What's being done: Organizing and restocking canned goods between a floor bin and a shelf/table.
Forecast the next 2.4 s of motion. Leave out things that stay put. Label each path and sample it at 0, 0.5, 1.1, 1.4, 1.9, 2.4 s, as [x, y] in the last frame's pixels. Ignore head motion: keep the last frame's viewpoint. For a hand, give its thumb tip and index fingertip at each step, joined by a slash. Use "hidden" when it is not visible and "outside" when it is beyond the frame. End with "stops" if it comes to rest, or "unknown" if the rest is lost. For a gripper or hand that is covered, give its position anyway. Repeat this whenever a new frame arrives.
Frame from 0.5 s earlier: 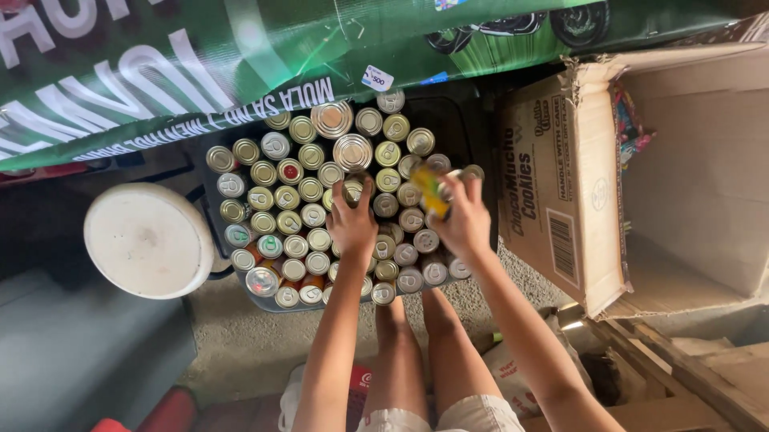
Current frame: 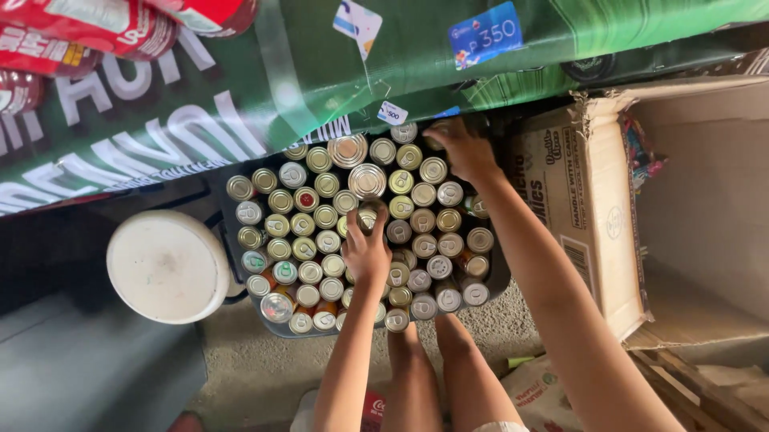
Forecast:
gold-lidded can: [478, 205] [478, 205] [493, 209] [470, 192] stops
green-labeled can: hidden hidden [475, 223] [475, 223] [467, 234] [473, 247]
left hand: [378, 243]/[383, 211] [378, 241]/[382, 212] [389, 244]/[379, 221] [394, 246]/[380, 223] [391, 246]/[378, 222] [381, 244]/[381, 217]
right hand: [459, 164]/[425, 134] [426, 249]/[420, 215] [476, 217]/[502, 190] [464, 198]/[479, 179] [455, 233]/[468, 208] [472, 241]/[473, 220]

